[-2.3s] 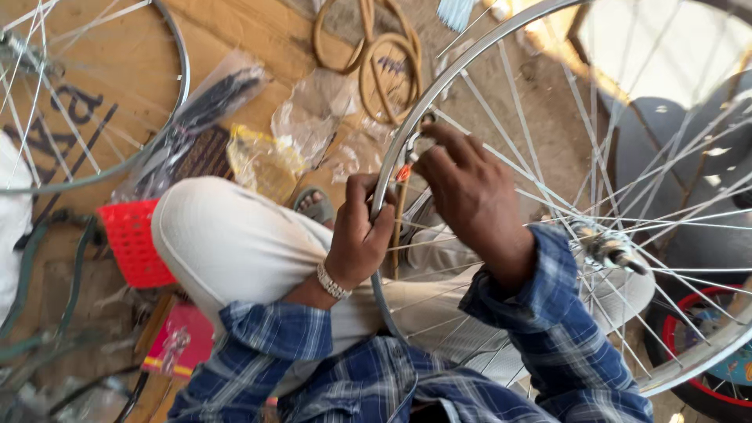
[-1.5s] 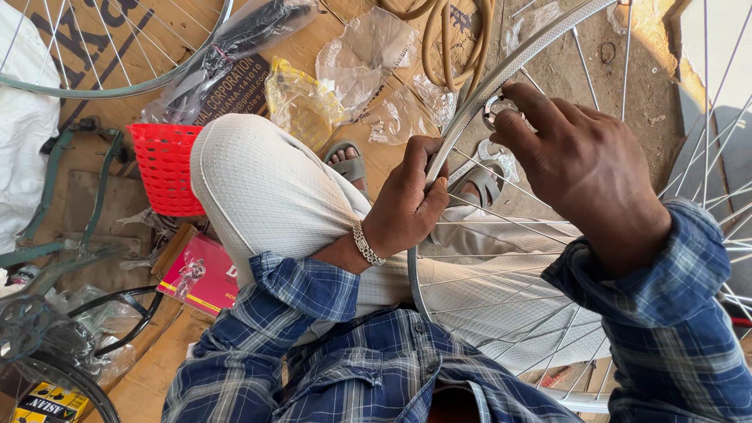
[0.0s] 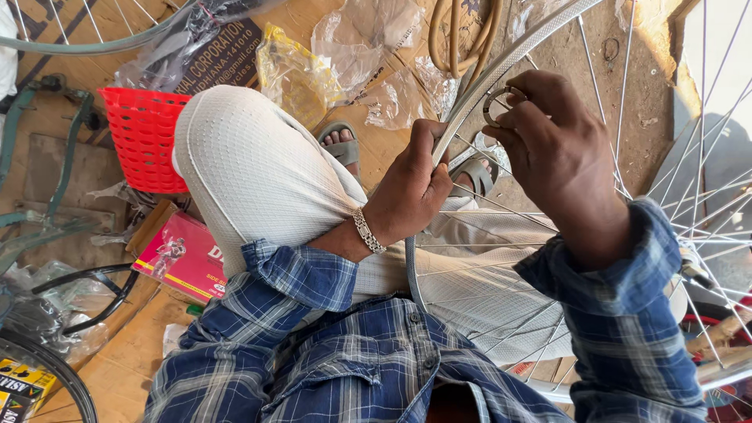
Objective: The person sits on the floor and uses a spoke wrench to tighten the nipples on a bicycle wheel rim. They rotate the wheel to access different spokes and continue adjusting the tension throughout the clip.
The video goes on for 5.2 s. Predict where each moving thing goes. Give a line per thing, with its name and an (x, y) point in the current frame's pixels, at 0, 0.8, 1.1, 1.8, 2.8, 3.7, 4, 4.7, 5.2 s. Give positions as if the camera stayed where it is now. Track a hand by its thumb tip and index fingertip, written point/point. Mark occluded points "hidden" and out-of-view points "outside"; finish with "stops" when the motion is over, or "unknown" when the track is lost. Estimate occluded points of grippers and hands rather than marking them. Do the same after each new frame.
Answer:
silver spoked bicycle wheel: (670, 244) (654, 241) (654, 240) (647, 250) (631, 242) (625, 241) (622, 239) (617, 241) (617, 242)
ring-shaped metal spoke wrench: (503, 107) (497, 109) (501, 107) (495, 114) (468, 145) (457, 143) stops
right hand: (482, 130)/(511, 121) (480, 132)/(505, 124) (486, 131)/(509, 124) (493, 117)/(511, 110) (476, 134)/(476, 129) (460, 143)/(452, 130) (458, 139)/(449, 132) (456, 145)/(455, 133) (451, 162)/(465, 154)

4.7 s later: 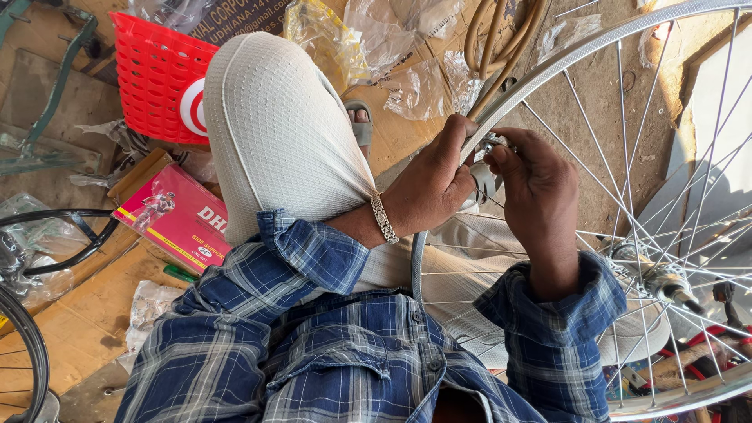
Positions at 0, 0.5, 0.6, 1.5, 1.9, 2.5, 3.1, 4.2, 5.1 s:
silver spoked bicycle wheel: (644, 269) (644, 271) (647, 273) (659, 265) (665, 272) (658, 281) (658, 279) (666, 282) (666, 281)
ring-shaped metal spoke wrench: (492, 147) (494, 150) (494, 153) (488, 151) (483, 150) (489, 157) (484, 156) (503, 159) (491, 160)
left hand: (465, 169)/(471, 128) (467, 169)/(472, 129) (466, 172)/(470, 131) (459, 169)/(470, 134) (453, 169)/(461, 138) (450, 177)/(459, 145) (448, 177)/(454, 148) (458, 179)/(464, 150) (460, 175)/(466, 144)
right hand: (496, 147)/(495, 134) (488, 163)/(501, 158) (485, 157)/(517, 146) (495, 168)/(494, 160) (473, 167)/(496, 130) (484, 174)/(497, 164) (491, 169)/(493, 156) (503, 176)/(504, 171) (486, 170)/(504, 161)

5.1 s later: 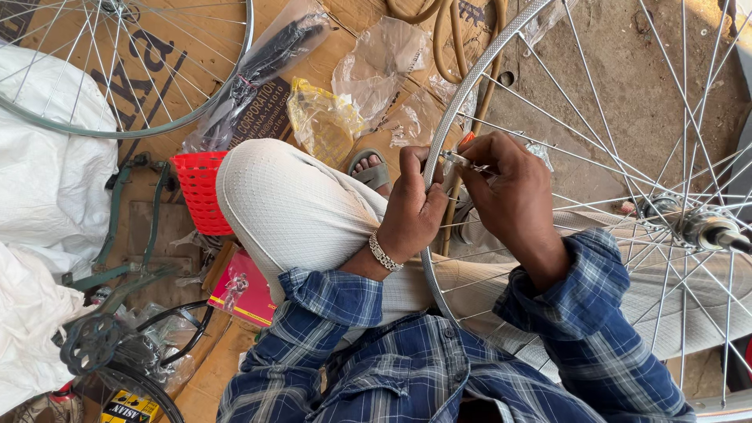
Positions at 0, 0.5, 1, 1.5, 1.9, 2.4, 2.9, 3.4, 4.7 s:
silver spoked bicycle wheel: (684, 221) (698, 225) (687, 229) (691, 230) (691, 234) (670, 231) (679, 221) (678, 227) (721, 233)
ring-shaped metal spoke wrench: (459, 161) (459, 168) (455, 166) (457, 172) (454, 173) (448, 172) (459, 161) (460, 161) (503, 122)
right hand: (458, 171)/(473, 158) (458, 173)/(468, 147) (450, 174)/(462, 143) (448, 184)/(462, 169) (444, 180)/(449, 154) (448, 185)/(461, 165) (446, 171)/(459, 144) (454, 173)/(466, 131) (502, 141)/(515, 127)

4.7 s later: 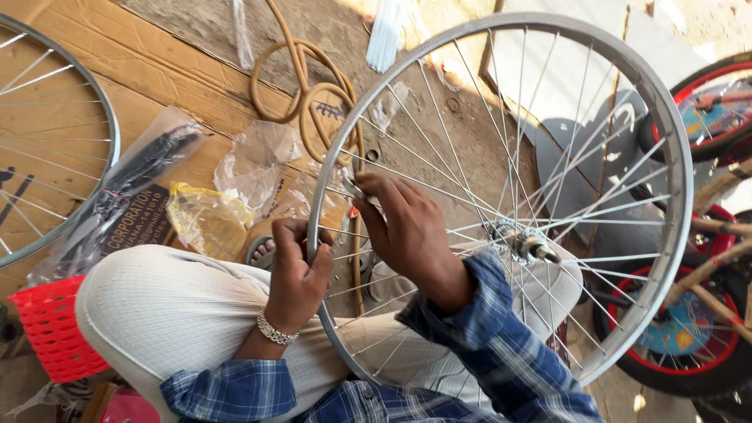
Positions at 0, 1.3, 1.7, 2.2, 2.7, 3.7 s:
silver spoked bicycle wheel: (517, 240) (497, 241) (498, 241) (502, 236) (513, 249) (514, 236)
ring-shaped metal spoke wrench: (351, 188) (342, 216) (343, 218) (338, 214) (343, 228) (338, 222)
left hand: (327, 245)/(311, 230) (329, 247)/(318, 209) (329, 247)/(318, 209) (329, 244)/(316, 206) (328, 250)/(316, 215) (322, 247)/(311, 214)
right hand: (354, 203)/(361, 191) (346, 209)/(348, 205) (347, 211)/(349, 207) (347, 216)/(341, 210) (344, 233)/(355, 222) (349, 235)/(349, 214)

